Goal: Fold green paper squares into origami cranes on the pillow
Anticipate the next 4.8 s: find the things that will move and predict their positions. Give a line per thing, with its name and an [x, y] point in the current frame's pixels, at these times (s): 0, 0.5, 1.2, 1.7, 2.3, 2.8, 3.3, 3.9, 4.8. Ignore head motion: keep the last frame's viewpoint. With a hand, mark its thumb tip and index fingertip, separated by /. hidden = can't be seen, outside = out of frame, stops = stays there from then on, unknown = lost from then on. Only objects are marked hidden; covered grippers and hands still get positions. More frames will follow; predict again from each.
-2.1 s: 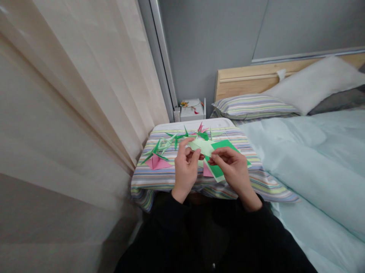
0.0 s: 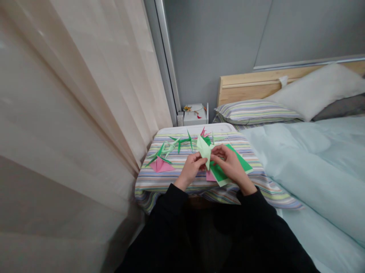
light green partly folded origami crane: [205, 151] [211, 156] [210, 166] [209, 165] [213, 165] [213, 167] [217, 168] [218, 165] [212, 159]
left hand: [209, 159]/[207, 163] [206, 155]/[201, 157] [202, 152]/[198, 156] [207, 155]/[200, 162] [209, 160]/[209, 160] [214, 170]/[212, 166] [214, 167]/[212, 167] [215, 167]/[210, 167] [212, 161]/[208, 158]
right hand: [209, 157]/[212, 153] [215, 161]/[219, 154] [211, 163]/[215, 166] [212, 161]/[213, 165] [216, 166]/[218, 167] [217, 174]/[223, 173] [219, 176]/[221, 173] [220, 168]/[224, 172] [210, 162]/[218, 158]

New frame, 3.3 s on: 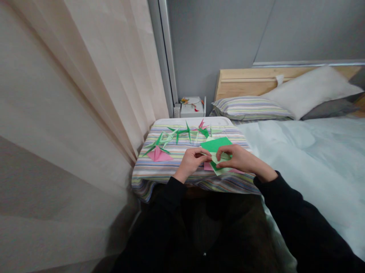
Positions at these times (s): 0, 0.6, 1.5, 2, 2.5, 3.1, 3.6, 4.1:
light green partly folded origami crane: [215, 158] [216, 155] [211, 149] [205, 160] [205, 168] stops
left hand: [212, 157]/[210, 157] [214, 156]/[209, 157] [211, 151]/[207, 149] [208, 153]/[209, 156] [212, 159]/[210, 159] [207, 159]/[206, 159] [209, 156]/[204, 157] [212, 159]/[203, 158]
right hand: [216, 166]/[218, 162] [218, 158]/[221, 162] [210, 152]/[217, 149] [209, 151]/[215, 157] [212, 150]/[214, 157] [227, 137]/[228, 142] [207, 156]/[213, 164] [207, 154]/[213, 157]

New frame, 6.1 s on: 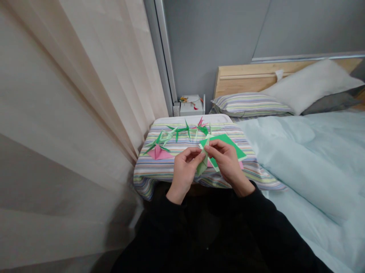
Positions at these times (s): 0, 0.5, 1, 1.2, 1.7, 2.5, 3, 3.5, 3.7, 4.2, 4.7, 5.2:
light green partly folded origami crane: [203, 162] [204, 165] [205, 166] [209, 164] [206, 154] [204, 156] [208, 162] [205, 156] [202, 156] [206, 156] [207, 162] [204, 161]
left hand: [207, 154]/[202, 152] [209, 156]/[204, 158] [207, 158]/[203, 162] [207, 162]/[204, 165] [216, 156]/[212, 159] [212, 157]/[201, 153] [205, 148]/[201, 154] [191, 144]/[190, 148] [189, 147]/[193, 149] [201, 151]/[194, 150] [191, 146]/[190, 148] [186, 142]/[186, 147]
right hand: [204, 148]/[206, 150] [203, 150]/[205, 152] [204, 151]/[208, 154] [207, 149]/[212, 154] [210, 146]/[216, 155] [205, 151]/[209, 149] [204, 155]/[205, 160] [215, 147]/[210, 149] [204, 159]/[206, 156] [207, 157]/[210, 157] [205, 159]/[209, 163] [203, 159]/[207, 163]

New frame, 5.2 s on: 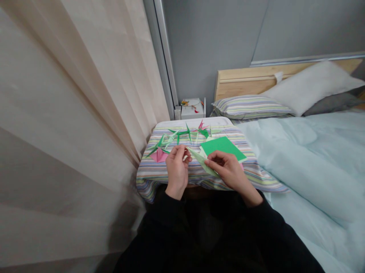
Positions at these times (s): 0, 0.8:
left hand: [187, 145]/[187, 149] [208, 162]/[206, 158]
right hand: [204, 161]/[208, 165] [213, 151]/[214, 152]

